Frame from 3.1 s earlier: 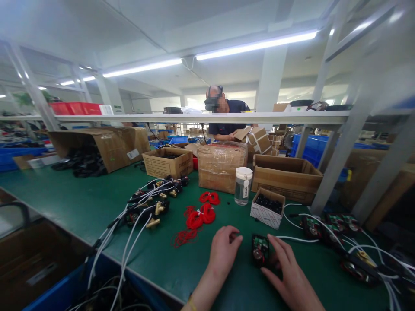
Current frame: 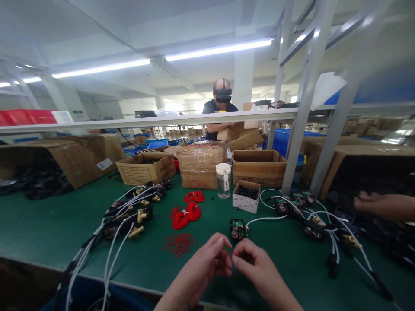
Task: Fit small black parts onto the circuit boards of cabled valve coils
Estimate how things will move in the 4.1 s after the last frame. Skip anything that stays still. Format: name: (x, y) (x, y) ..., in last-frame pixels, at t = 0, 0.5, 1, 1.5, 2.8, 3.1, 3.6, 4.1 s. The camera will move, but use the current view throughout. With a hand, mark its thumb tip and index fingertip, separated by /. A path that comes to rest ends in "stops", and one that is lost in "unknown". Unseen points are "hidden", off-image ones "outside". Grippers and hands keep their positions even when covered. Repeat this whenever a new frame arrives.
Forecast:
thin red rubber sealing ring: (231, 261) (241, 255) (239, 247) (240, 249) (233, 225) (234, 224) (234, 224) (237, 228)
left hand: (223, 237)/(230, 250) (231, 237)/(241, 254) (241, 247)/(237, 247) (240, 251)/(236, 254) (227, 222)/(231, 223) (229, 219)/(234, 221) (229, 218)/(234, 218) (231, 232)/(234, 222)
right hand: (232, 258)/(235, 262) (238, 247)/(240, 250) (242, 244)/(241, 247) (246, 251)/(243, 249) (238, 222)/(236, 225) (240, 220)/(238, 224) stops

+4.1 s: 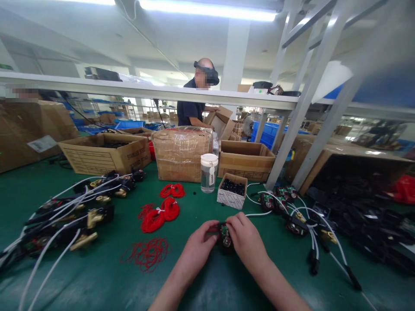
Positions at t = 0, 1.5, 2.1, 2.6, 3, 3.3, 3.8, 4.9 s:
left hand: (217, 237)/(221, 224) (216, 226)/(220, 222) (222, 223)/(227, 222) (221, 223)/(226, 222) (215, 226)/(219, 228) (215, 231)/(218, 227) (216, 243)/(221, 236) (214, 241)/(218, 240)
right hand: (230, 224)/(225, 226) (230, 224)/(226, 226) (231, 222)/(228, 224) (234, 222)/(232, 223) (235, 222)/(232, 223) (236, 222)/(231, 219) (237, 233)/(230, 229) (236, 232)/(232, 233)

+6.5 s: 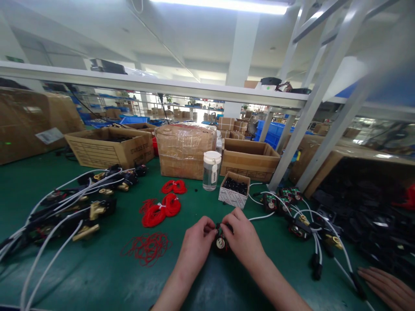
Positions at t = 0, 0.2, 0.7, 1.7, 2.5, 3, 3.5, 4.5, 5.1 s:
left hand: (214, 230)/(215, 231) (214, 230)/(216, 232) (215, 237)/(217, 234) (217, 242)/(227, 225) (219, 236)/(226, 224) (218, 232)/(226, 225) (220, 228)/(227, 227) stops
right hand: (224, 224)/(222, 229) (225, 224)/(223, 228) (237, 225)/(233, 230) (230, 233)/(227, 228) (232, 226)/(231, 229) (230, 227)/(229, 229) (230, 227)/(228, 227) (230, 225)/(228, 224) (234, 224)/(231, 228)

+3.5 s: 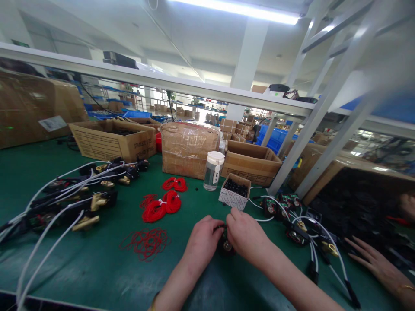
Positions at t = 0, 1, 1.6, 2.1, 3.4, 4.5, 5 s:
black valve coil with green circuit board and white cable: (226, 242) (228, 242) (229, 240) (229, 241) (233, 247) stops
thin red rubber sealing ring: hidden (226, 236) (228, 235) (230, 237) (233, 240) stops
left hand: (221, 228)/(228, 228) (222, 227)/(227, 227) (222, 227)/(227, 227) (221, 228)/(227, 228) (228, 233)/(234, 233) (225, 229)/(228, 235) (229, 231)/(234, 234)
right hand: (231, 227)/(229, 228) (231, 225)/(229, 225) (235, 225)/(232, 228) (238, 225)/(235, 228) (240, 235)/(236, 237) (243, 236)/(241, 238) (242, 237)/(241, 239)

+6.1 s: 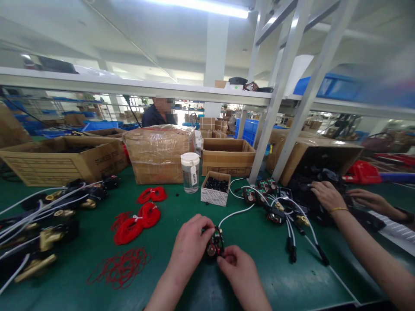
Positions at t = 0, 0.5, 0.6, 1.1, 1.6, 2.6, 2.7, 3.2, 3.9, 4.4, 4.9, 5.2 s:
thin red rubber sealing ring: (217, 246) (215, 248) (216, 249) (216, 249) (217, 250) (222, 243) (220, 239) (217, 237) (215, 237) (212, 238) stops
left hand: (211, 229)/(214, 233) (210, 229)/(214, 233) (211, 229)/(214, 233) (210, 229)/(213, 233) (211, 228)/(214, 232) (212, 228)/(214, 233) (212, 228)/(214, 232) (210, 229)/(213, 233) (210, 229)/(212, 233) (201, 228)/(206, 227) (204, 231)/(207, 231) (203, 232)/(207, 231)
right hand: (220, 260)/(220, 258) (213, 254)/(214, 260) (215, 254)/(215, 260) (215, 261)/(214, 265) (218, 257)/(218, 262) (228, 247)/(228, 245) (227, 240)/(226, 239) (221, 234)/(219, 232) (218, 230)/(217, 228) (216, 229)/(216, 229) stops

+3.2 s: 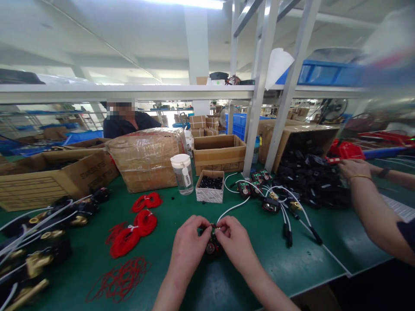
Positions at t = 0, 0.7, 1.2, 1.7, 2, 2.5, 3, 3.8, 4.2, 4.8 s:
left hand: (207, 228)/(210, 232) (207, 229)/(210, 232) (198, 228)/(203, 226) (201, 231)/(205, 231) (200, 232)/(204, 231) (202, 232)/(204, 230) (203, 235)/(204, 230) (203, 235)/(203, 230) (202, 240)/(203, 230) (209, 254)/(203, 230)
right hand: (219, 232)/(217, 230) (216, 228)/(214, 226) (213, 228)/(213, 227) (212, 227)/(213, 227) (212, 228)/(213, 227) (213, 228)/(214, 227) (212, 228)/(214, 227) (216, 230)/(213, 226) (219, 234)/(213, 226) (223, 252)/(212, 226)

